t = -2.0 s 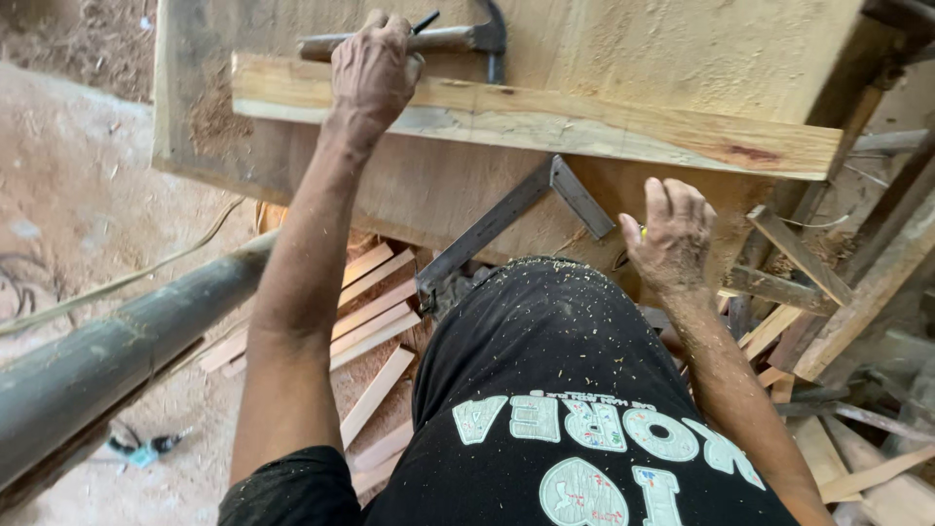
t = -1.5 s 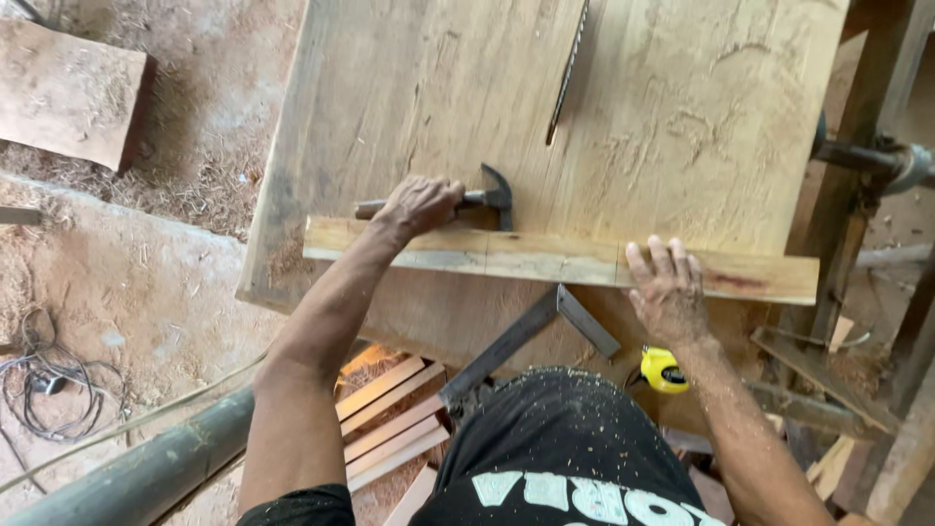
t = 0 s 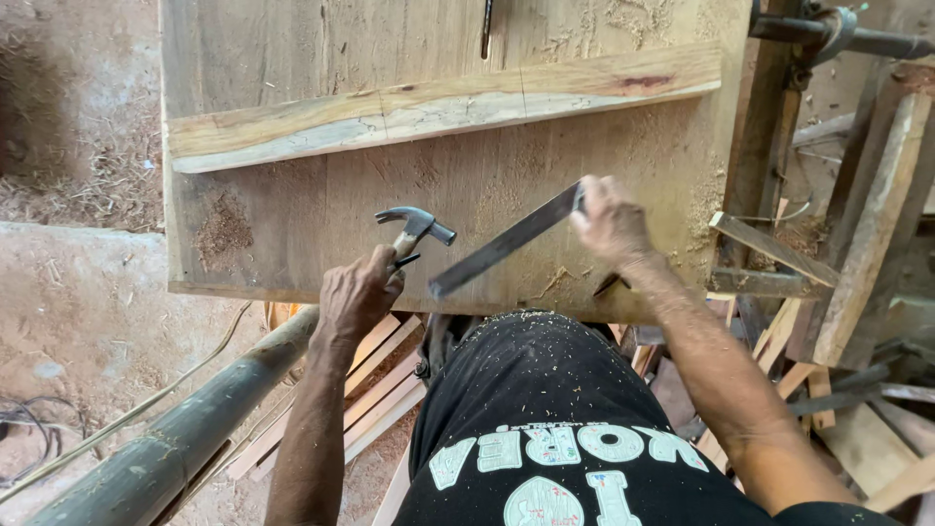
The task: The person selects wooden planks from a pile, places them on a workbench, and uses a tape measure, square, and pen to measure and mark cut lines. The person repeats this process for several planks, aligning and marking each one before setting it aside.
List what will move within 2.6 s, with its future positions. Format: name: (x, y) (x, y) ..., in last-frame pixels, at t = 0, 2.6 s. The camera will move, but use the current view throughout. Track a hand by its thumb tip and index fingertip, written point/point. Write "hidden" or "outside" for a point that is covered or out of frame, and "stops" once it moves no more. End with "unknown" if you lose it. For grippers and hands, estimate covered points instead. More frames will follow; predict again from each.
left hand: (388, 270)/(386, 262) outside
right hand: (580, 206)/(587, 190) (466, 398)/(454, 389)

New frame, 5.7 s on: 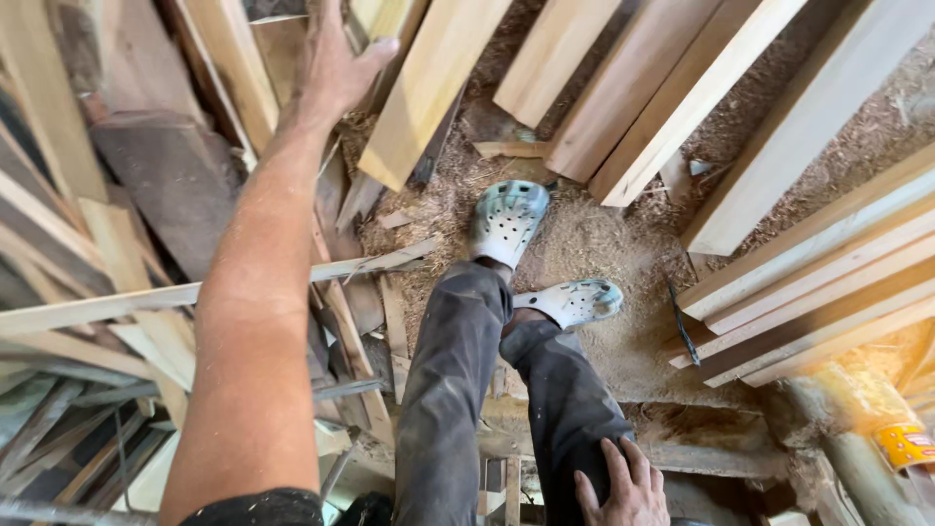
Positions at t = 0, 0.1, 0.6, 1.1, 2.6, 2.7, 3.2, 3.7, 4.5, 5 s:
grey-brown plank with split ends: (435, 139) (435, 139) (435, 139) hidden (432, 100) (435, 99) (550, 85) (909, 427) outside outside
golden-yellow plank: (427, 80) (427, 80) (427, 80) (435, 88) (525, 101) (525, 101) (525, 101) (525, 101) hidden hidden
pale greenish-yellow plank: (377, 20) (384, 23) (377, 29) (356, 75) (356, 75) (356, 75) (356, 75) (356, 75) hidden hidden
left hand: (401, 30)/outside (407, 48)/outside (398, 58)/outside (444, 146)/(372, 64) (447, 157)/(383, 88) (446, 169)/(381, 99) (532, 361)/(444, 263) (527, 497)/(539, 476) outside outside
right hand: (581, 476)/(608, 432) (583, 483)/(609, 439) (585, 482)/(611, 438) (582, 482)/(607, 443) (580, 479)/(607, 443) (578, 477)/(606, 441) (584, 346)/(605, 315) outside outside outside

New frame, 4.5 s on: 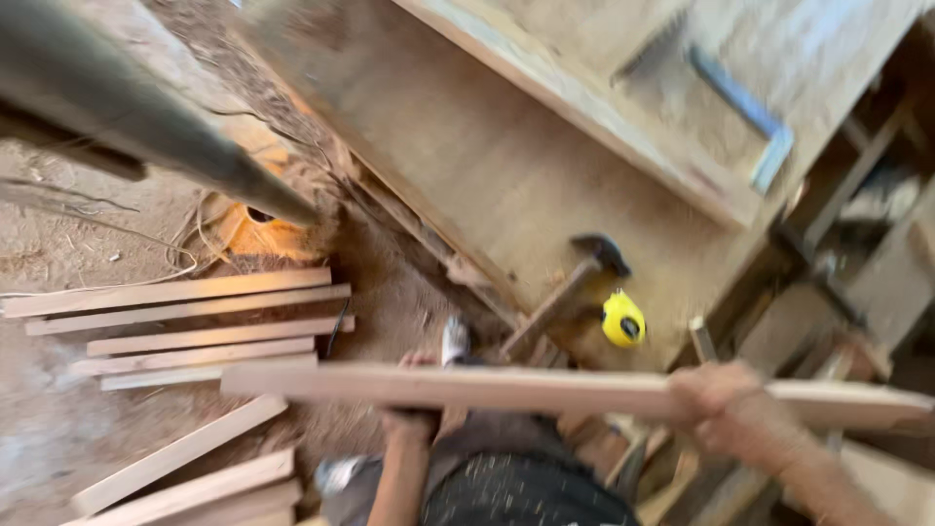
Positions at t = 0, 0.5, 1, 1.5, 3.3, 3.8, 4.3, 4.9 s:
grey-brown plank with split ends: (570, 392) (561, 244) (507, 137) (507, 137) (540, 147) (514, 165) (526, 131) (518, 113)
left hand: (388, 368)/(409, 356) (411, 193)/(459, 193) (392, 170)/(405, 182) (267, 30)/(229, 26) (259, 18)/(264, 52) unknown
right hand: (699, 423)/(677, 392) (714, 343)/(710, 328) unknown

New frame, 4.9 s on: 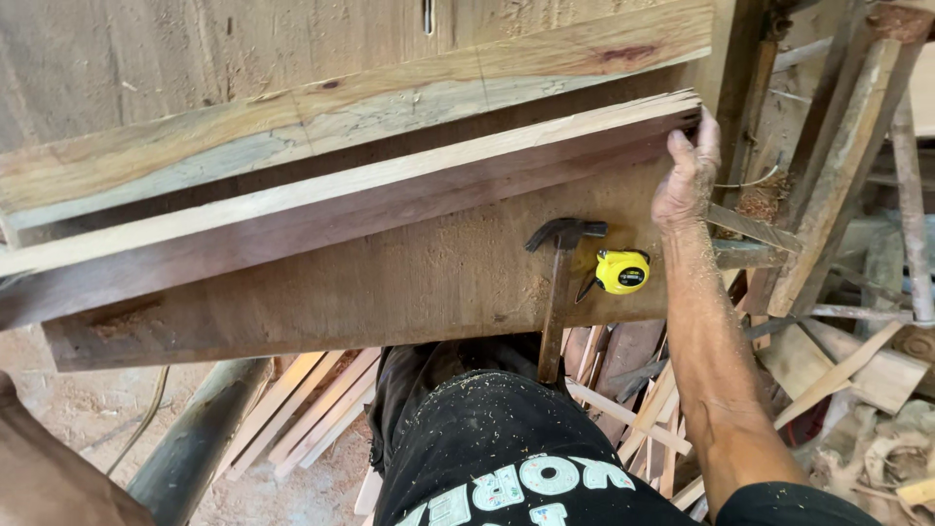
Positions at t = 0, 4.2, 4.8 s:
grey-brown plank with split ends: (351, 202) (316, 221) (378, 280)

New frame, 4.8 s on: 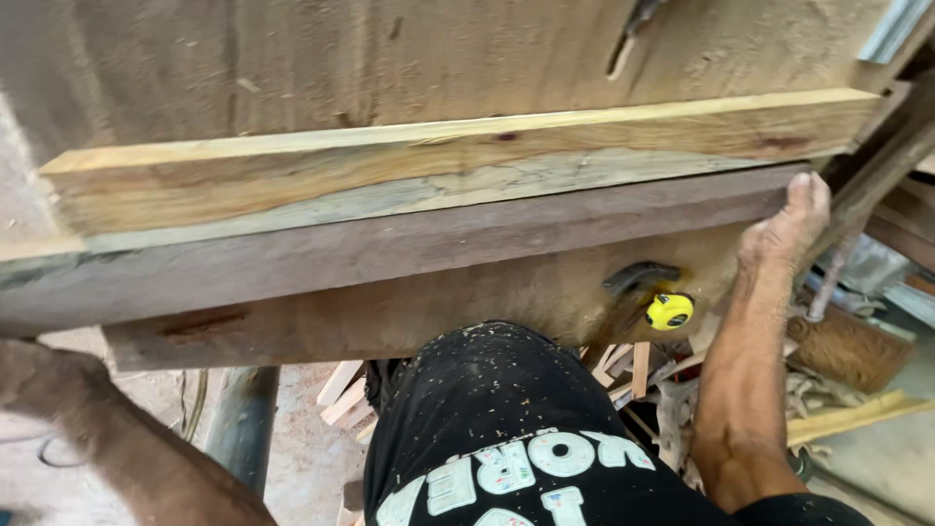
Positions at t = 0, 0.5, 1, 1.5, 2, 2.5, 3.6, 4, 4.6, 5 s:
metal try square: (891, 32) hidden hidden hidden hidden hidden (467, 166) (468, 167) (470, 152) (467, 166)
black pen: hidden hidden hidden (553, 465) (444, 338) (492, 271) (399, 274) (411, 298) (440, 258) (436, 311)
grey-brown plank with split ends: (416, 245) (415, 197) stops
right hand: (805, 173)/(814, 160) (757, 203)/(790, 187) (628, 284)/(651, 269) (770, 216)/(773, 216) (798, 109)/(798, 101) unknown

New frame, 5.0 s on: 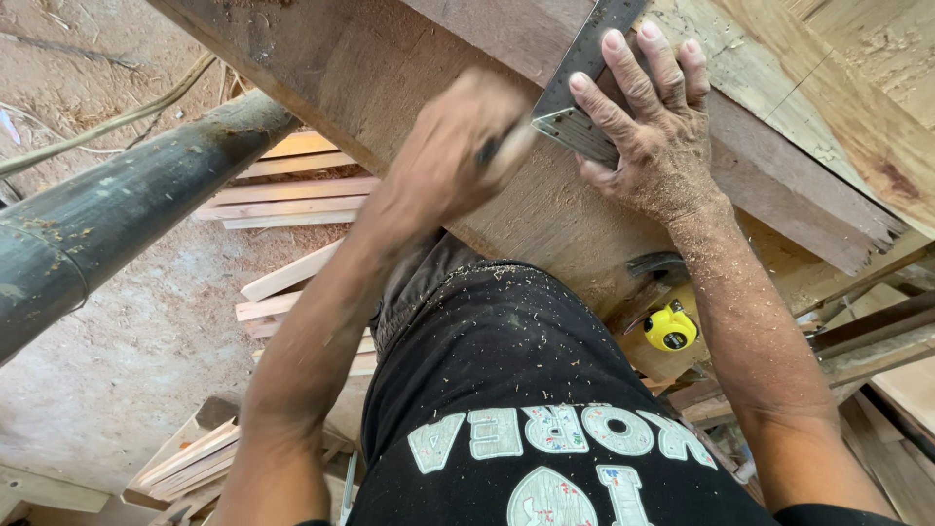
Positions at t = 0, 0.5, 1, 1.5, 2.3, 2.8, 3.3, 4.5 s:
metal try square: (590, 53) outside outside outside outside (531, 85) (725, 133) (546, 173)
black pen: (489, 149) (350, 153) (182, 46) outside outside (474, 208) (648, 204) (385, 32)
grey-brown plank with split ends: (533, 29) (533, 29) (533, 29) (533, 29) (533, 29) (533, 29) (533, 29) (663, 113)
left hand: (533, 130)/(517, 136) (380, 115)/(380, 97) outside outside outside (506, 201)/(509, 193) (661, 209)/(662, 206) (416, 74)/outside
right hand: (591, 151)/(577, 87) (462, 76)/outside (342, 11)/outside (354, 15)/outside outside (536, 204)/(537, 182) (662, 231)/(723, 191) (759, 258)/(845, 240)

